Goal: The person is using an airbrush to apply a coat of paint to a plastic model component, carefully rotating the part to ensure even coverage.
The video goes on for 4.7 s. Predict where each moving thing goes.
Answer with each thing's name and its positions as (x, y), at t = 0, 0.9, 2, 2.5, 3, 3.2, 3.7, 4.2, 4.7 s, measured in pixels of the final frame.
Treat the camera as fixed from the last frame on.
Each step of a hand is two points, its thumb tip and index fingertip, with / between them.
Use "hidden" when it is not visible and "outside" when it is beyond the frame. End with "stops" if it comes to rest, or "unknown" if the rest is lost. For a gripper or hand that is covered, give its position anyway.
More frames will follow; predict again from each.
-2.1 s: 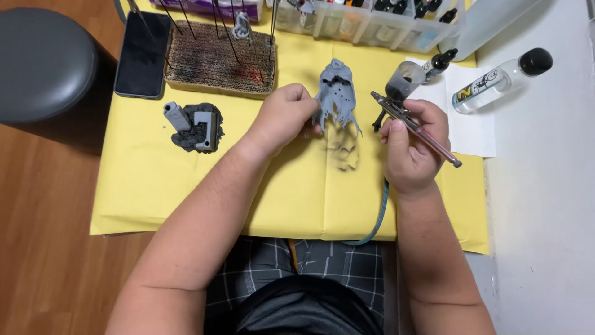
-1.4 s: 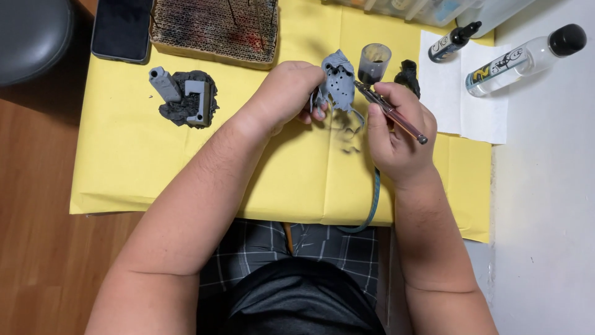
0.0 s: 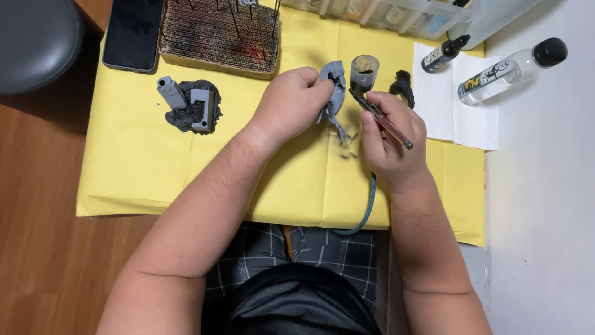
airbrush with red handle and paint cup: (377, 114) (369, 114) (372, 115) (382, 109) (373, 110) (374, 109) (377, 110) (374, 112) (388, 106)
left hand: (327, 86)/(319, 104) (331, 87)/(317, 104) (332, 88)/(318, 105) (317, 82)/(320, 89) (319, 85)/(322, 90) (320, 85)/(323, 90) (322, 87)/(325, 92) (322, 88)/(325, 94) (326, 91)/(324, 101)
right hand: (368, 106)/(369, 92) (361, 110)/(364, 106) (363, 110)/(367, 107) (374, 107)/(374, 91) (368, 107)/(371, 99) (369, 107)/(372, 100) (369, 108)/(372, 102) (367, 110)/(371, 101) (382, 104)/(384, 90)

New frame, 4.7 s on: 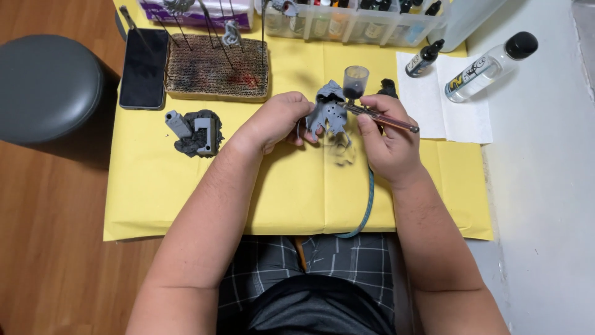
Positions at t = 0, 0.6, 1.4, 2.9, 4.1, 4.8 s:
airbrush with red handle and paint cup: (372, 114) (367, 116) (367, 116) (363, 115) (362, 116) (358, 119)
right hand: (366, 112)/(365, 100) (360, 115)/(362, 106) (361, 113)/(362, 105) (357, 113)/(353, 103) (355, 113)/(352, 99) (352, 118)/(355, 111)

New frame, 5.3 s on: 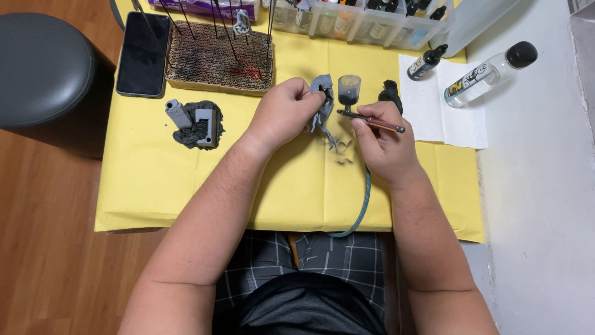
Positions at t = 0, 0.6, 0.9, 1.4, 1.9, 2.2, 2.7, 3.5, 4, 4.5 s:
grey cloak-shaped model part: (323, 105) (323, 104) (324, 98) (327, 86) (327, 86) (327, 85) (328, 86) (332, 87) (331, 84) (333, 107)
airbrush with red handle and paint cup: (365, 118) (368, 121) (381, 112) (376, 115) (374, 117) (376, 117) (374, 117) (375, 117) (382, 118) (381, 115)
left hand: (321, 96)/(309, 108) (321, 96)/(309, 108) (319, 95)/(307, 106) (315, 97)/(308, 104) (313, 97)/(308, 103) (314, 96)/(308, 102) (315, 98)/(310, 103) (317, 97)/(312, 103) (310, 91)/(309, 99) (311, 97)/(310, 105)
right hand: (360, 116)/(362, 110) (362, 120)/(363, 113) (375, 110)/(375, 96) (370, 112)/(371, 104) (368, 114)/(371, 107) (370, 112)/(373, 107) (367, 115)/(370, 109) (367, 112)/(370, 105) (372, 112)/(376, 96) (372, 109)/(373, 93)

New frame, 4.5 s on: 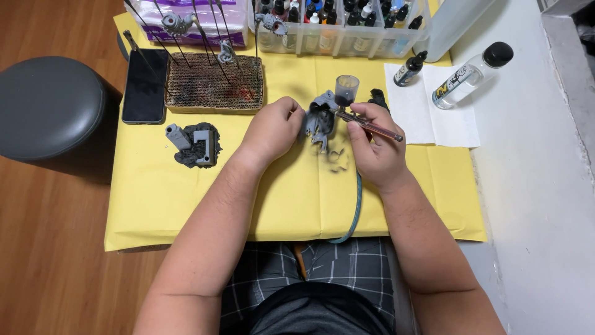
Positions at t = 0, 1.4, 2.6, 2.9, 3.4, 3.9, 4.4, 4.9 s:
airbrush with red handle and paint cup: (363, 123) (355, 122) (362, 118) (368, 117) (362, 123) (350, 129) (357, 126) (347, 132)
left hand: (299, 111)/(300, 118) (292, 115)/(289, 115) (290, 114)/(291, 117) (294, 109)/(292, 113) stops
right hand: (354, 118)/(353, 103) (348, 120)/(350, 112) (354, 118)/(357, 110) (359, 118)/(362, 103) (356, 121)/(352, 109) (343, 132)/(346, 121) (348, 129)/(352, 118) (340, 135)/(343, 124)

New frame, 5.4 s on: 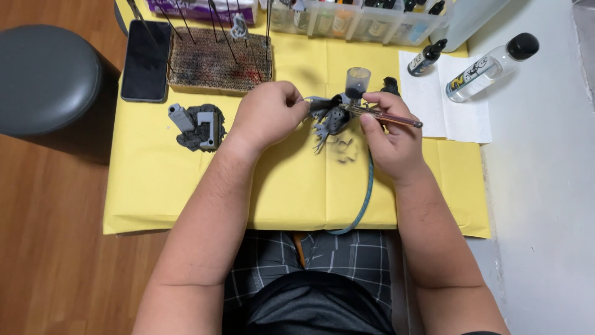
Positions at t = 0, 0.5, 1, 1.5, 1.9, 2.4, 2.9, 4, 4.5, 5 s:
grey cloak-shaped model part: (332, 115) (352, 115) (351, 124) (350, 124) (350, 123) (344, 122) (346, 124) (348, 121) (351, 118) (355, 114)
airbrush with red handle and paint cup: (374, 113) (395, 137) (383, 144) (385, 143) (388, 141) (373, 148) (379, 145) (386, 144) (391, 144) (397, 140)
left hand: (306, 108)/(300, 111) (319, 106)/(317, 116) (324, 112)/(324, 119) (323, 112)/(324, 119) (323, 111)/(323, 119) (323, 111)/(323, 118) (322, 111)/(323, 117) (321, 108)/(321, 116) (323, 107)/(325, 113) (324, 103)/(325, 108)
right hand: (368, 111)/(367, 96) (390, 135)/(387, 119) (375, 140)/(378, 133) (378, 137)/(380, 130) (381, 136)/(384, 129) (365, 143)/(368, 135) (371, 140)/(375, 131) (379, 141)/(381, 133) (383, 139)/(384, 123) (390, 136)/(391, 121)

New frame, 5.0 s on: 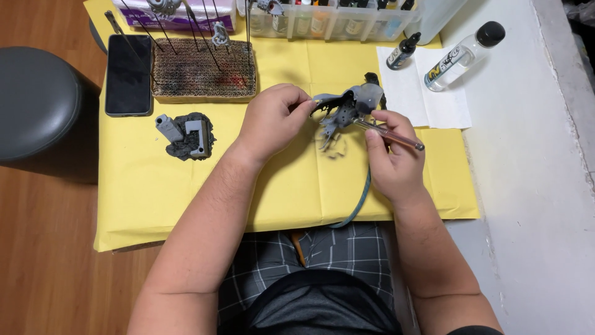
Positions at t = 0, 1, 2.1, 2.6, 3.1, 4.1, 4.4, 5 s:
grey cloak-shaped model part: (340, 110) (338, 111) (339, 110) (339, 110) (341, 110) (338, 110) (336, 102) (336, 97)
left hand: (310, 102)/(311, 107) (311, 103)/(312, 105) (311, 104)/(310, 106) (311, 104)/(312, 105) (310, 105)/(310, 109) (309, 105)/(308, 109) (300, 96)/(303, 101) (301, 87)/(304, 91)
right hand: (375, 128)/(375, 114) (365, 129)/(367, 121) (368, 134)/(371, 127) (368, 134)/(372, 127) (373, 130)/(372, 116) (366, 130)/(368, 121) (373, 131)/(372, 117) (365, 134)/(368, 125)

